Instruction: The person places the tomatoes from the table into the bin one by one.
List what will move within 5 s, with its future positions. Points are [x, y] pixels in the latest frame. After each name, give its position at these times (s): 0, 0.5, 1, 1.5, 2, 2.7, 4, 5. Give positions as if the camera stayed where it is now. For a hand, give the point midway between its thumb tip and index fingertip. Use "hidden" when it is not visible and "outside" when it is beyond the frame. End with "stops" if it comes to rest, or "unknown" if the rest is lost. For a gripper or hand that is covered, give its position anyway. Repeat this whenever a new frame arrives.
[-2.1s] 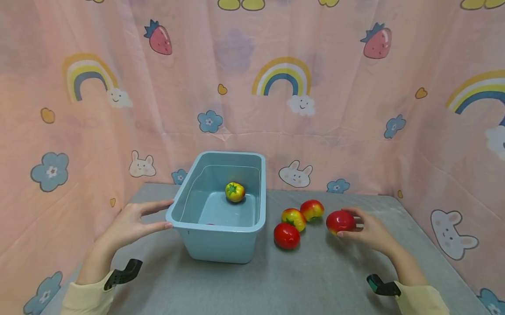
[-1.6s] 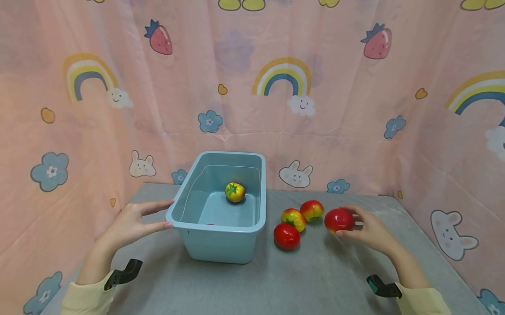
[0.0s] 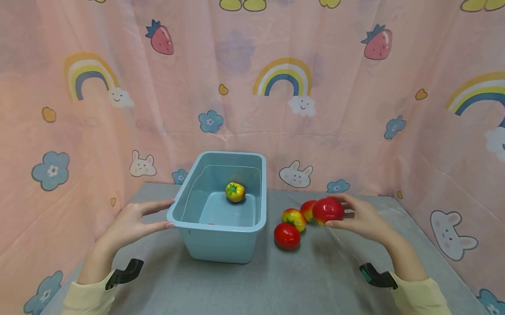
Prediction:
red tomato: [328, 211] [322, 205] [316, 197] [308, 190] [298, 183] [282, 173] [256, 168] [240, 167]
right hand: [333, 210] [327, 203] [321, 196] [313, 189] [303, 183] [289, 173] [262, 167] [246, 165]

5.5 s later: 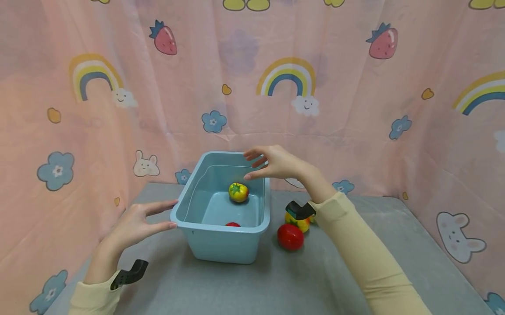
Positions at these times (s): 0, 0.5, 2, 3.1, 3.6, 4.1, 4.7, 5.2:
right hand: [252, 168] [264, 175] [292, 202] [302, 225] [301, 230] [298, 236] stops

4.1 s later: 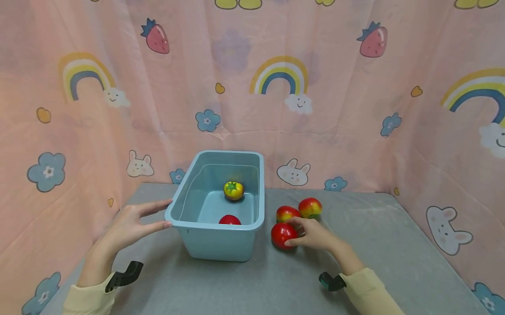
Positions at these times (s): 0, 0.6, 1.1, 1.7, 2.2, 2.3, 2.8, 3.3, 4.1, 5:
red tomato: [284, 236] [284, 236] [284, 236] [286, 234] [288, 232] [289, 231] [292, 227] [292, 222] [291, 211] [287, 200]
right hand: [292, 232] [292, 232] [292, 233] [293, 232] [296, 230] [297, 229] [299, 225] [300, 220] [298, 210] [293, 199]

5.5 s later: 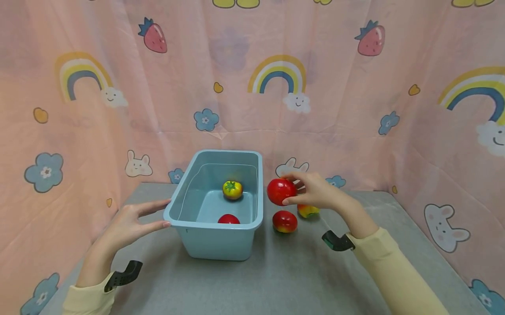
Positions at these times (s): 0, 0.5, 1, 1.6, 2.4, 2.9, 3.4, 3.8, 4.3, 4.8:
red tomato: [282, 192] [275, 185] [269, 181] [256, 177] [245, 173] [238, 172] [232, 171] [228, 170] [244, 200] [244, 200]
right hand: [288, 191] [284, 185] [277, 180] [267, 176] [255, 174] [248, 171] [242, 169] [239, 168] [240, 168] [252, 171]

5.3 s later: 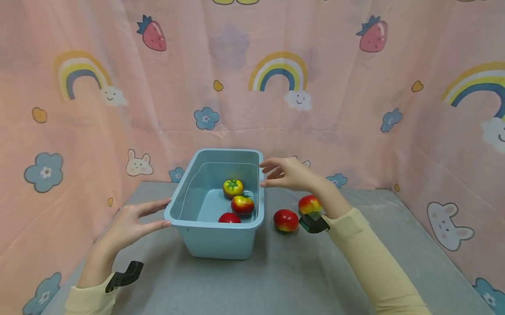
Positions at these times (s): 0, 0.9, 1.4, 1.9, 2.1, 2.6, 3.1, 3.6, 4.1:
right hand: [267, 176] [283, 189] [291, 198] [297, 207] [300, 209] [302, 215] [299, 218] [295, 218] [290, 218]

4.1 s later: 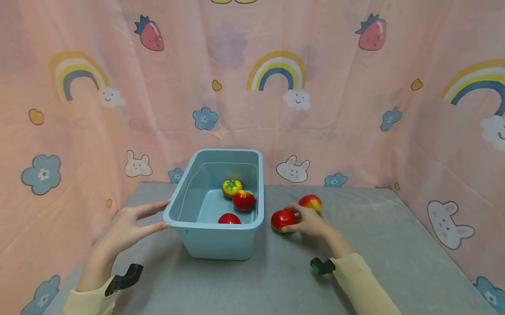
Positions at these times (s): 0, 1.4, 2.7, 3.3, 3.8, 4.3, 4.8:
red and yellow tomato: [284, 221] [286, 220] [295, 213] [296, 208] [295, 203] [292, 198] [288, 193]
right hand: [290, 218] [293, 218] [303, 212] [304, 205] [302, 201] [300, 198] [296, 192]

